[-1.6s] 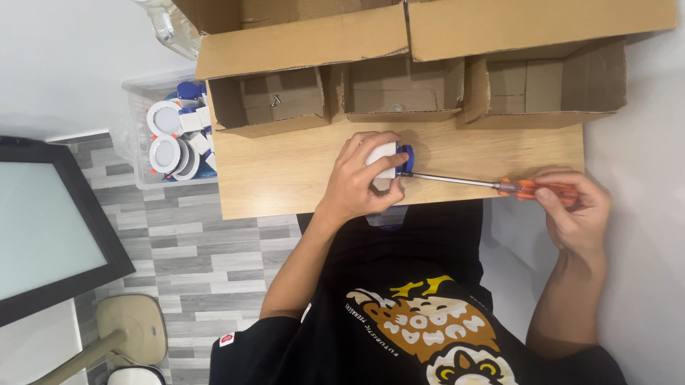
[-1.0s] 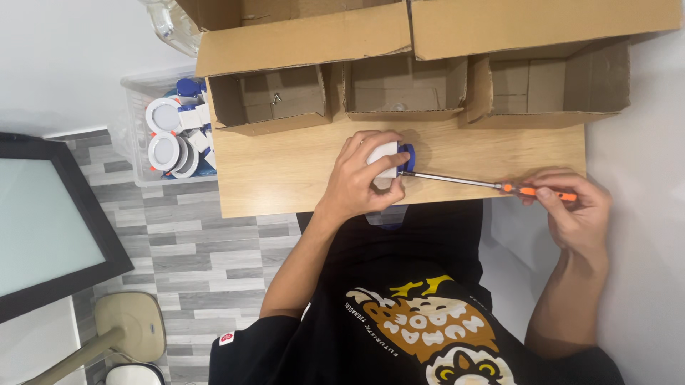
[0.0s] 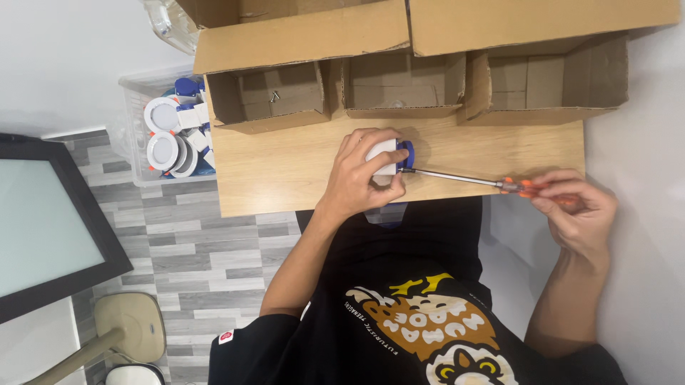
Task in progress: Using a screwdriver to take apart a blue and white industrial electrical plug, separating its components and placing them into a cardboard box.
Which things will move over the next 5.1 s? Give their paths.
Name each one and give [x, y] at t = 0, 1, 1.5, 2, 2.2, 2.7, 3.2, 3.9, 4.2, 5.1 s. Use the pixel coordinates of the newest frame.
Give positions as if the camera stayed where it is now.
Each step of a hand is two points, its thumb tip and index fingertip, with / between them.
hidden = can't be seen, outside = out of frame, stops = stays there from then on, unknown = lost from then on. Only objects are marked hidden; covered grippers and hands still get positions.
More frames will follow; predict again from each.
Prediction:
orange-handled screwdriver: [496, 184] [497, 184] [503, 185] [513, 181] [529, 174] [532, 165] [519, 172] [510, 181] [506, 180] [502, 182]
small metal screw: hidden hidden [405, 168] hidden hidden hidden [245, 114] stops
left hand: [395, 172]/[402, 158] [397, 173]/[403, 160] [411, 175]/[404, 160] [401, 176]/[397, 163] [344, 122]/[336, 108] [392, 167]/[379, 140] [415, 184]/[400, 146] [412, 180]/[408, 162] stops
right hand: [532, 200]/[542, 195] [532, 198]/[547, 196] [545, 206]/[558, 212] [557, 203]/[574, 206] [564, 197]/[584, 200] [570, 193]/[583, 183] [591, 177]/[587, 170] [575, 181]/[576, 179] [571, 182]/[572, 178] [569, 182]/[564, 180]

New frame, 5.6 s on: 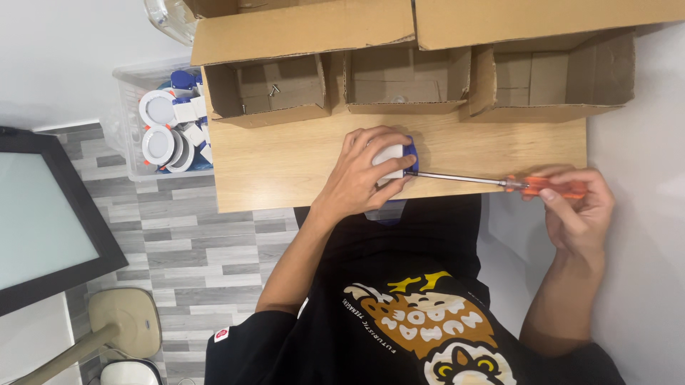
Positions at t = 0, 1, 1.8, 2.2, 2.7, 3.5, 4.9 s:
right hand: [544, 190]/[555, 182] [551, 196]/[547, 176] [562, 173]/[542, 174] [542, 190]/[555, 183] [549, 177]/[541, 181] [545, 175]/[543, 176] [547, 176]/[546, 173]

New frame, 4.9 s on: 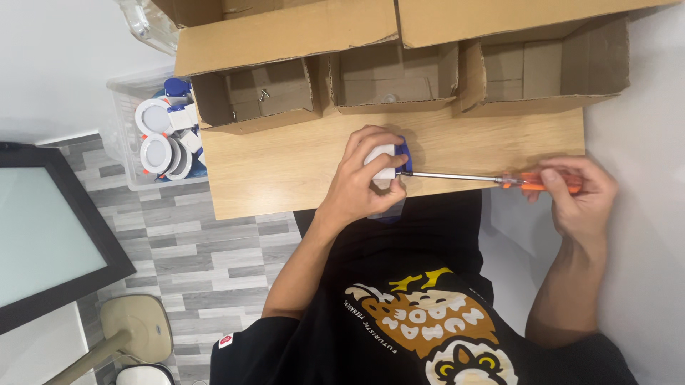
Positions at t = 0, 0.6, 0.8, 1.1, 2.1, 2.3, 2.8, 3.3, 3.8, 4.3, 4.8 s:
orange-handled screwdriver: [496, 179] [496, 180] [501, 181] [506, 180] [497, 148] [474, 145] [472, 143] [465, 142] stops
blue socket with hinged lid: [404, 157] [403, 157] [402, 157] [402, 156] [401, 164] [401, 163] [403, 166] [375, 166] [348, 165] [398, 183] [407, 176]
white square socket housing: [380, 161] [380, 162] [380, 162] [380, 162] [376, 166] [378, 167] [388, 168] [356, 171] [351, 172] [346, 169] [346, 169]
left hand: [393, 173]/[403, 163] [396, 174]/[402, 165] [399, 173]/[403, 164] [405, 169]/[402, 161] [317, 127]/[299, 118] [401, 190]/[395, 143] [418, 184]/[417, 143] [396, 191]/[383, 141] [371, 184]/[355, 138] [401, 212]/[420, 169] [400, 212]/[409, 164]
right hand: [544, 168]/[542, 166] [539, 176]/[539, 175] [547, 183]/[553, 179] [556, 185]/[562, 181] [527, 160]/[544, 153] [503, 157]/[510, 151] [486, 155]/[494, 147] [481, 157]/[504, 143] [436, 178]/[452, 156] [415, 171]/[413, 154] [445, 172]/[445, 166]

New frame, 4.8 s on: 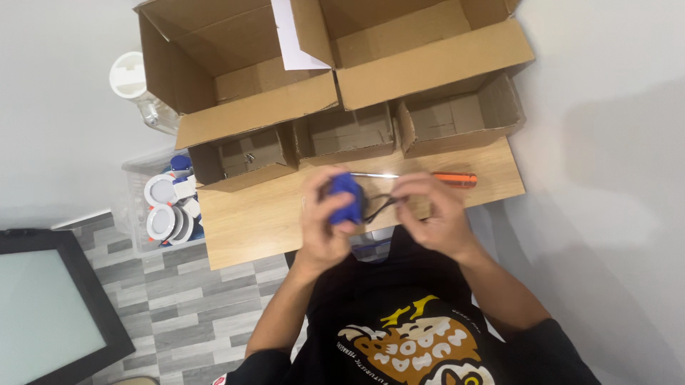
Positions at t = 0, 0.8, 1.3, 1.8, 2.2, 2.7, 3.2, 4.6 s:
orange-handled screwdriver: [410, 176] [409, 180] [421, 176] [444, 78] [429, 70] [411, 83] [400, 83] [390, 82]
blue socket with hinged lid: [345, 200] [21, 189] [47, 151] [133, 111] [176, 86] [185, 87] [193, 86] [200, 80]
black rubber gasket: [379, 206] [445, 132] stops
left hand: [349, 232]/[351, 193] [16, 221]/[53, 169] [32, 159]/[65, 126] [131, 104]/[173, 71] [173, 86]/[234, 59] [182, 75]/[239, 60] [180, 44]/[247, 69] [167, 30]/[239, 69]
right hand: [393, 200]/[389, 195] [389, 190]/[388, 179] [418, 180]/[400, 170] [411, 63]/[465, 114] [412, 44]/[390, 54] [399, 51]/[362, 85] [407, 49]/[343, 92] [368, 72]/[328, 84]

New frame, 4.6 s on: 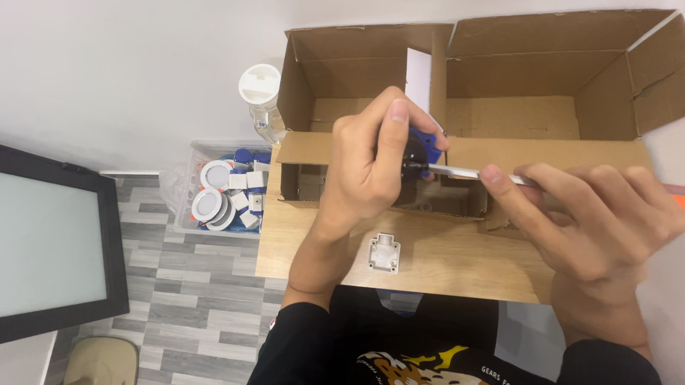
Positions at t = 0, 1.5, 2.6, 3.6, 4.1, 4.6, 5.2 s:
orange-handled screwdriver: [541, 183] [542, 185] [614, 166] [540, 206] [550, 210] [565, 219] [647, 179]
blue socket with hinged lid: [417, 155] [423, 153] [451, 135] [474, 151] [483, 147] [479, 176] [496, 164]
left hand: [402, 105]/[428, 142] [399, 110]/[434, 133] [470, 171]/[474, 96] [455, 138]/[502, 103] [459, 130]/[512, 102] [447, 129]/[503, 135] [472, 134]/[514, 158]
right hand: [534, 174]/[486, 170] [549, 166]/[492, 174] [600, 153]/[601, 141] [459, 179]/[501, 132] [465, 168]/[504, 144] [473, 230]/[514, 167] [615, 160]/[544, 142]

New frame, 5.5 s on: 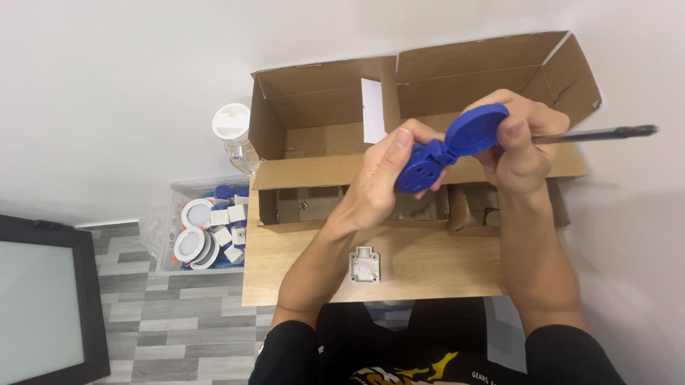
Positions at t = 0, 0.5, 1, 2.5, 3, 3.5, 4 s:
orange-handled screwdriver: [546, 139] [506, 222] [490, 230] [515, 207] [521, 196] stops
blue socket with hinged lid: [437, 158] [432, 185] [426, 191] [425, 153] [429, 148] [422, 155] [427, 153]
left hand: [409, 133]/[446, 152] [398, 154]/[447, 149] [398, 178]/[443, 151] [415, 173]/[414, 128] [426, 179]/[418, 127] [413, 173]/[415, 123] [423, 173]/[411, 127]
right hand: [516, 122]/[479, 138] [446, 213]/[466, 184] [425, 201]/[449, 191] [452, 165]/[460, 140] [461, 148]/[463, 128] [463, 176]/[469, 138] [455, 167]/[465, 148]

